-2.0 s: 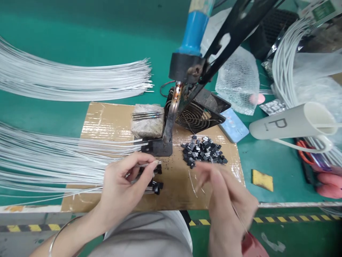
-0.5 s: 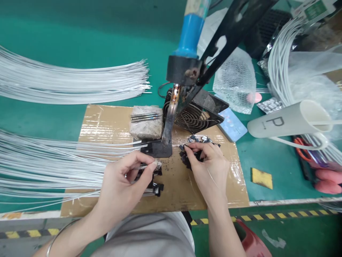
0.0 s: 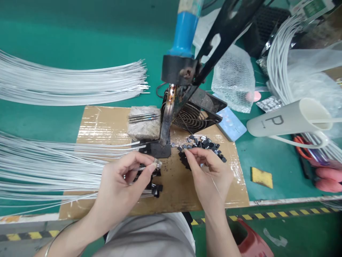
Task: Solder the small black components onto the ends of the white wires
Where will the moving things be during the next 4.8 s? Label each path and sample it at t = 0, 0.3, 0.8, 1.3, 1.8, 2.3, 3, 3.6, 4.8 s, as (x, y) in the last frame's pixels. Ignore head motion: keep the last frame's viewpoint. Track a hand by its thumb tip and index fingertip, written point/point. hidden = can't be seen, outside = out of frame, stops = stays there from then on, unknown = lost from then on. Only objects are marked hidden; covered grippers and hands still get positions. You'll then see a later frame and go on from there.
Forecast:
pair of white wires: (141, 168) (142, 168) (142, 167) (143, 171) (144, 171) (145, 171) (144, 163) (143, 155) (142, 151)
small black component: (181, 149) (173, 145) (177, 154) (165, 170) (165, 170) (166, 170) (165, 161) (164, 152) (165, 150)
thin solder wire: (215, 185) (198, 177) (210, 182) (197, 184) (196, 184) (196, 184) (195, 197) (188, 185) (189, 181)
left hand: (151, 167)/(153, 171) (152, 167)/(153, 171) (151, 166)/(153, 172) (157, 170)/(157, 176) (158, 169)/(159, 177) (158, 170)/(159, 178) (158, 162)/(157, 168) (158, 154)/(156, 160) (157, 149)/(157, 154)
right hand: (188, 151)/(187, 155) (179, 146)/(175, 144) (177, 158)/(178, 154) (162, 177)/(163, 167) (163, 176)/(164, 166) (164, 176)/(164, 166) (183, 173)/(181, 169) (170, 169)/(175, 176) (170, 164)/(176, 173)

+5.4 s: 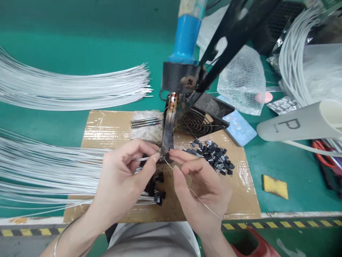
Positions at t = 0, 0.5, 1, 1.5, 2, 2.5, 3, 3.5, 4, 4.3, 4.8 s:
right hand: (171, 171)/(178, 181) (171, 172)/(176, 182) (171, 171)/(176, 181) (171, 170)/(176, 180) (171, 169)/(176, 180) (172, 169)/(175, 180) (172, 169)/(175, 179) (171, 169)/(174, 179) (171, 169)/(173, 179) (170, 172)/(173, 181) (169, 171)/(171, 178)

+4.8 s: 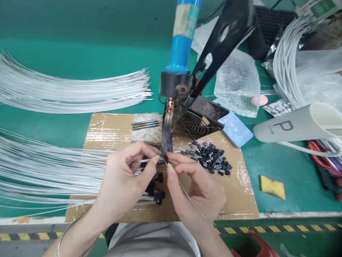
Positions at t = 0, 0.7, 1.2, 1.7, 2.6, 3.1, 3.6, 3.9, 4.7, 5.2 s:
thin solder wire: (186, 194) (186, 193) (186, 193) (186, 193) (209, 193) (230, 196) (233, 195) (232, 194) (233, 197) (201, 215)
pair of white wires: hidden hidden hidden hidden hidden hidden hidden (110, 105) (105, 105) (123, 180)
left hand: (159, 160)/(159, 165) (159, 160)/(159, 165) (160, 160)/(160, 166) (159, 161)/(159, 167) (147, 162)/(150, 170) (119, 148)/(121, 148) (119, 105)/(117, 108) (118, 105)/(112, 109) (106, 107)/(104, 110) (124, 180)/(115, 187)
right hand: (168, 171)/(169, 177) (169, 170)/(169, 174) (168, 170)/(169, 175) (168, 169)/(169, 174) (187, 165)/(187, 171) (212, 164)/(213, 173) (213, 163)/(215, 172) (212, 164)/(215, 172) (217, 165)/(220, 172) (172, 184)/(168, 197)

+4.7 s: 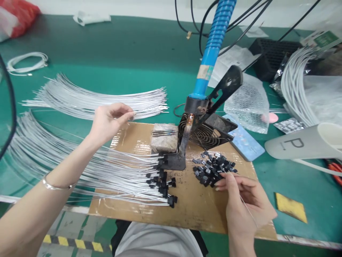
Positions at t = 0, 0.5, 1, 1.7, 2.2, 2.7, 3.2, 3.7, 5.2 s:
thin solder wire: (245, 205) (214, 215) (195, 213) (219, 202) (203, 200) (209, 193) (213, 195) (215, 197) (213, 200)
pair of white wires: (134, 114) (146, 176) (154, 181) (160, 178) (160, 178) stops
left hand: (135, 116)/(132, 119) (147, 176)/(139, 181) (161, 188)/(164, 184) (173, 178)/(167, 187) (172, 179)/(168, 188) (173, 181)/(171, 192) stops
right hand: (229, 173)/(232, 181) (188, 185)/(183, 197) (178, 190)/(177, 202) (208, 176)/(182, 179) (177, 181)/(175, 180) (180, 181)/(175, 185) (182, 179)/(177, 182) (182, 178)/(176, 183) (180, 181)/(178, 183)

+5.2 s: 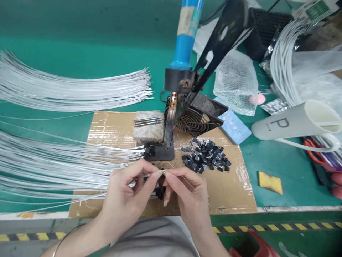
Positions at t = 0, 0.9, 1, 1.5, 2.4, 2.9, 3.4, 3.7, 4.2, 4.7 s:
thin solder wire: (201, 191) (202, 190) (204, 190) (208, 185) (217, 183) (201, 191) (196, 190) (203, 203) (200, 192) (194, 188)
pair of white wires: (147, 176) (148, 176) (148, 177) (148, 174) (147, 173) (146, 175) (146, 176) (146, 175) (146, 166) (146, 160)
small black component: hidden hidden hidden hidden (182, 166) (168, 171) (167, 174) (168, 174) (167, 164) (166, 157)
left hand: (157, 173)/(159, 184) (157, 174)/(160, 185) (157, 174)/(160, 185) (157, 172)/(159, 177) (155, 171)/(159, 176) (158, 174)/(158, 179) (158, 175)/(159, 182) (159, 174)/(159, 180) (159, 166)/(159, 170) (160, 159)/(158, 163)
right hand: (166, 175)/(165, 177) (169, 175)/(165, 178) (170, 174)/(166, 177) (182, 161)/(178, 162) (180, 164)/(182, 164) (171, 170)/(167, 168) (166, 172)/(160, 171) (181, 171)/(165, 165) (194, 174)/(190, 183) (187, 171)/(183, 178)

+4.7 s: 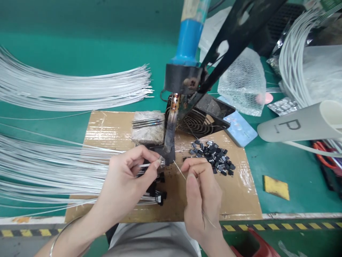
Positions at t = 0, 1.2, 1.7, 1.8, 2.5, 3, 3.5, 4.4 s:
thin solder wire: (197, 197) (196, 189) (196, 190) (197, 190) (197, 192) (196, 192) (195, 192) (193, 194)
left hand: (160, 164)/(157, 169) (160, 158)/(158, 162) (160, 157)/(161, 161) (160, 157)/(161, 161) (160, 157)/(160, 163) stops
right hand: (189, 177)/(185, 186) (176, 168)/(182, 179) (176, 168)/(182, 180) (175, 168)/(182, 180) (177, 167)/(182, 181) (176, 168)/(181, 181) (176, 169)/(180, 182) (174, 170)/(177, 181)

